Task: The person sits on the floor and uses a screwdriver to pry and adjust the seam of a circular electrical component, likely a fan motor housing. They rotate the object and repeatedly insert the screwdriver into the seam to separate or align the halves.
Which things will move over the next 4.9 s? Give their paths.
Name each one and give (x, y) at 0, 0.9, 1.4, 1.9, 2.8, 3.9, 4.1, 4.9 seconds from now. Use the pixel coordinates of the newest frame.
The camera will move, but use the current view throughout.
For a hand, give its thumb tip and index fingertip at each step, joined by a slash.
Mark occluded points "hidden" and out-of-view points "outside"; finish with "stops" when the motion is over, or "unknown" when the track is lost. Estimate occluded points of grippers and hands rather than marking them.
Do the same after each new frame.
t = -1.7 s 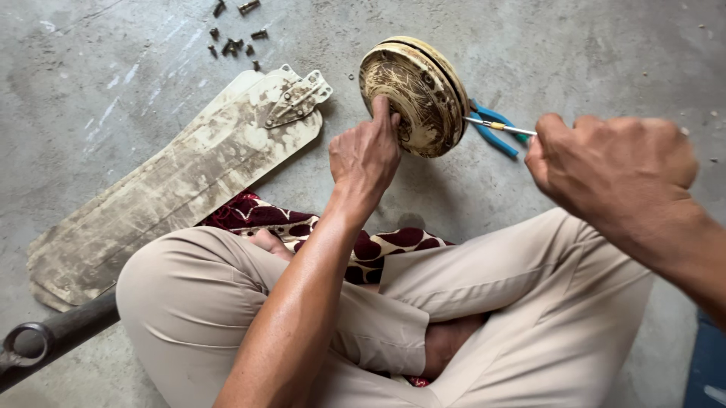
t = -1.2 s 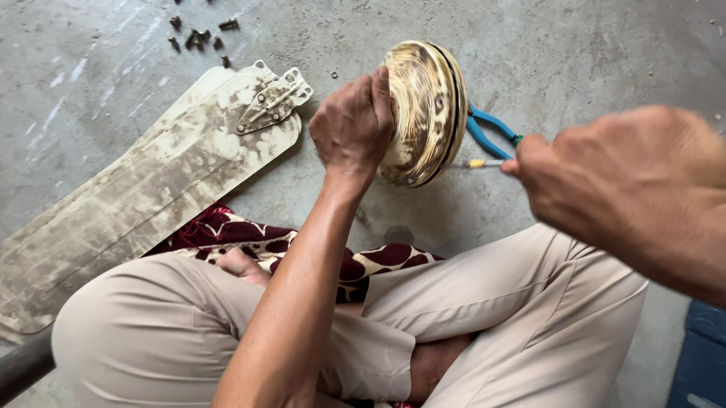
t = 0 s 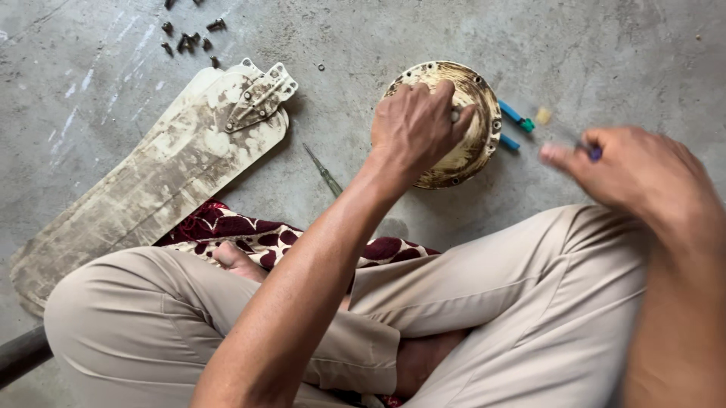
round cream fan motor housing: (442, 125) (391, 136) (391, 139) (389, 139) (397, 149) (388, 146) (393, 150) (411, 136)
purple-handled screwdriver: (579, 143) (462, 95) (515, 126) (508, 123) (461, 112) (451, 111) (460, 108) (497, 81)
left hand: (474, 101)/(434, 113) (384, 189)/(326, 89) (343, 199)/(357, 97) (331, 176)/(314, 80) (352, 198)/(353, 98) (403, 193)/(337, 95) (396, 173)/(343, 106) (436, 162)/(396, 80)
right hand: (540, 142)/(569, 169) (465, 108)/(468, 132) (526, 127)/(521, 132) (506, 129)/(511, 129) (451, 114)/(463, 127) (432, 120)/(445, 119) (444, 127)/(458, 129) (453, 104)/(484, 94)

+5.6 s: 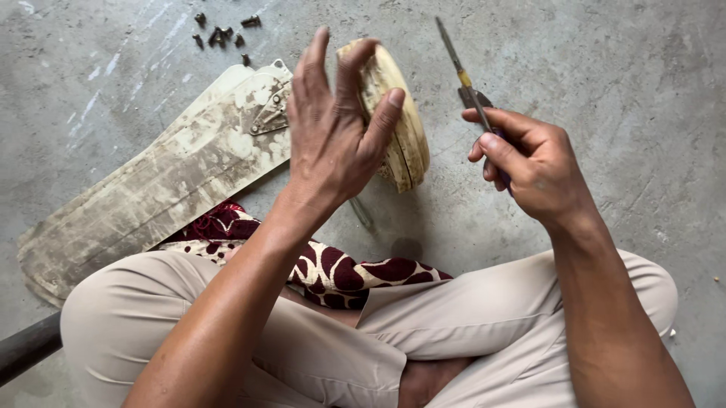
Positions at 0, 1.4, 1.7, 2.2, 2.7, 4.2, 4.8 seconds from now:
round cream fan motor housing: (388, 119) (389, 104) (389, 108) (376, 105) (371, 107) (375, 102) (383, 110)
purple-handled screwdriver: (485, 122) (537, 149) (538, 150) (516, 113) (525, 102) (549, 105) (534, 152)
left hand: (398, 99)/(370, 40) (404, 87)/(364, 60) (402, 92)/(374, 74) (400, 97)/(370, 75) (396, 108)/(368, 80) (375, 80)/(369, 71) (406, 101)/(397, 82)
right hand: (487, 139)/(471, 120) (545, 164)/(536, 148) (548, 164)/(545, 147) (551, 116)/(564, 135) (511, 108)/(546, 111) (542, 125)/(558, 87) (524, 169)/(571, 160)

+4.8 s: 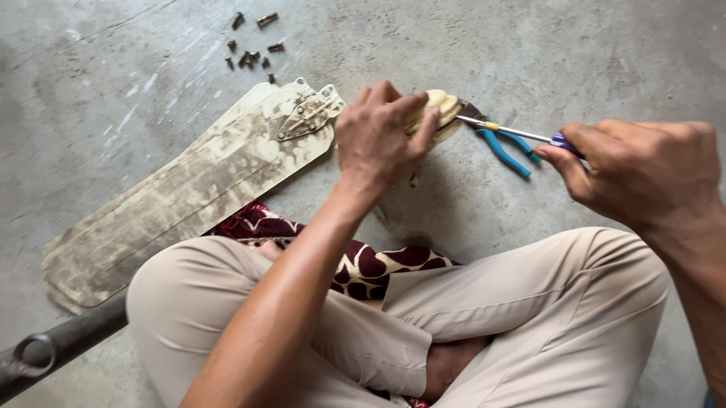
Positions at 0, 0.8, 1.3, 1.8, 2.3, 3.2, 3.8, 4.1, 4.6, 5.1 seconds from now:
round cream fan motor housing: (414, 120) (413, 122) (411, 125) (428, 118) (417, 114) (415, 114) (422, 120) (425, 133) (429, 129) (428, 113)
purple-handled screwdriver: (547, 139) (525, 145) (495, 73) (512, 54) (526, 37) (524, 124) (515, 123) (502, 94) (515, 66) (525, 42)
left hand: (437, 111)/(424, 99) (442, 108)/(428, 96) (438, 121)/(422, 109) (445, 138)/(416, 97) (425, 135)/(420, 84) (443, 136)/(423, 82) (453, 157)/(421, 71) (445, 164)/(440, 107) (447, 161)/(435, 101) (443, 142)/(422, 89)
right hand: (541, 152)/(574, 144) (623, 121)/(574, 166) outside/(566, 32) unknown

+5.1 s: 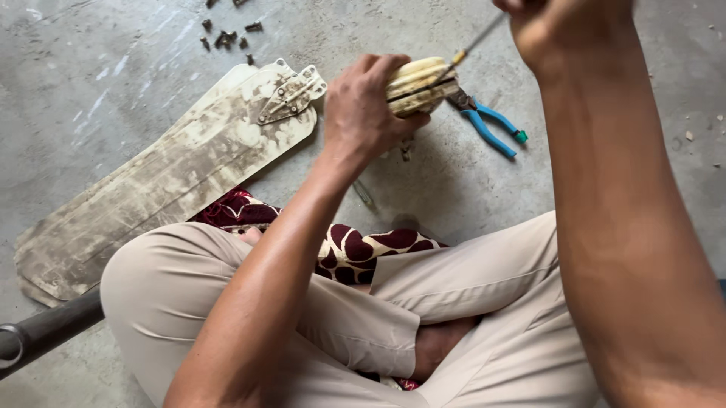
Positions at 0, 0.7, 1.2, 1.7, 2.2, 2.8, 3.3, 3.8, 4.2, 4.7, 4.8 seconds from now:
round cream fan motor housing: (406, 91) (403, 104) (402, 98) (404, 100) (411, 118) (419, 114) (422, 118) (422, 114) (418, 109) (411, 88) (407, 85)
purple-handled screwdriver: (500, 18) (502, 96) (484, 121) (474, 109) (498, 82) (506, 40) (562, 97) (552, 116) (547, 148) (484, 147) (470, 144)
left hand: (421, 120)/(400, 66) (425, 135)/(411, 76) (427, 131)/(412, 71) (429, 135)/(418, 65) (425, 153)/(423, 96) (431, 144)/(428, 84) (429, 161)/(447, 96) (439, 158)/(440, 84) (439, 151)/(432, 79) (421, 117)/(399, 63) (417, 111)/(394, 58)
right hand: outside/(581, 4) (695, 33)/(600, 83) (663, 106)/(566, 160) (644, 63)/(557, 129) outside/(572, 28) outside/(570, 1) (713, 9)/(653, 83) (633, 74)/(582, 104) (560, 157)/(568, 166) (480, 153)/(487, 174) (469, 154)/(476, 175)

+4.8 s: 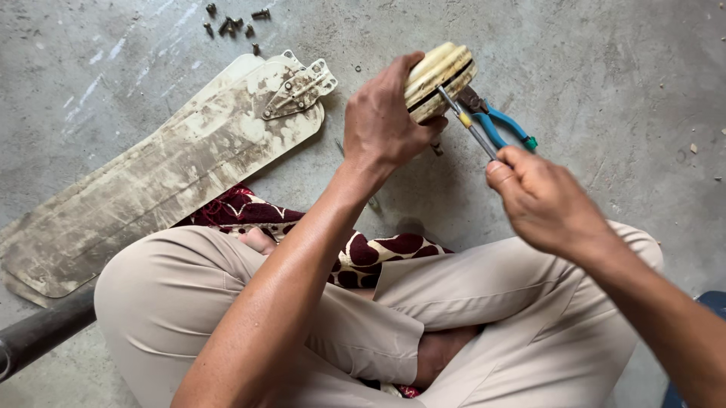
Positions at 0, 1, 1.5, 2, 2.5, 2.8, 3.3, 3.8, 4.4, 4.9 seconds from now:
round cream fan motor housing: (429, 88) (431, 85) (423, 75) (403, 49) (413, 48) (421, 67) (427, 83) (419, 97) (424, 82) (426, 75)
purple-handled screwdriver: (495, 158) (521, 149) (486, 86) (476, 76) (486, 97) (510, 110) (518, 88) (515, 145) (508, 100) (506, 83)
left hand: (438, 117)/(417, 59) (437, 120)/(422, 63) (431, 100)/(404, 49) (416, 69)/(371, 23) (425, 78)/(385, 24) (426, 98)/(404, 34) (450, 112)/(446, 45) (437, 133)/(454, 69) (445, 112)/(443, 46) (435, 102)/(433, 37)
right hand: (493, 168)/(498, 189) (526, 163)/(534, 175) (530, 103)/(563, 118) (478, 87)/(515, 98) (482, 105)/(504, 120) (512, 120)/(539, 127) (537, 90)/(570, 98) (539, 163)/(551, 165) (548, 112)/(543, 109) (525, 91)/(541, 96)

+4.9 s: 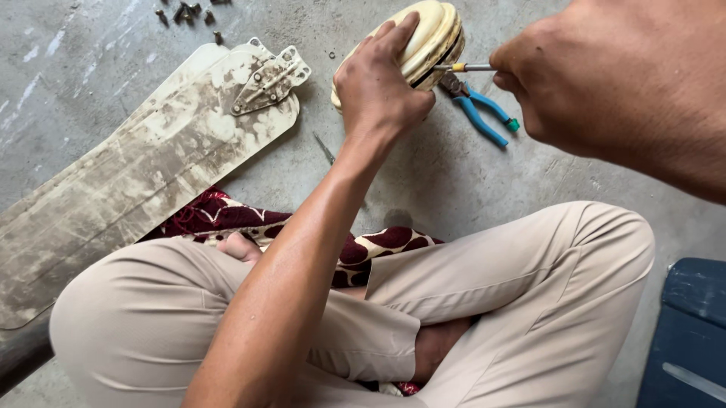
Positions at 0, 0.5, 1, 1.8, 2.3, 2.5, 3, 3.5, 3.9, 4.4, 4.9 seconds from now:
round cream fan motor housing: (404, 57) (411, 55) (405, 54) (395, 36) (390, 34) (397, 32) (394, 31) (409, 43) (396, 43) (394, 51) (389, 46)
purple-handled screwdriver: (495, 68) (502, 83) (490, 41) outside outside outside outside outside outside outside (430, 6)
left hand: (414, 86)/(410, 13) (416, 93)/(416, 17) (430, 82)/(386, 9) (441, 79)/(362, 31) (395, 68)/(347, 41) (415, 87)/(346, 46) (440, 80)/outside (441, 110)/outside (436, 97)/(306, 11) (432, 106)/(300, 7) (447, 92)/(299, 19)
right hand: (515, 77)/(531, 82) (524, 95)/(536, 92) (500, 43)/(532, 43) outside outside outside outside unknown

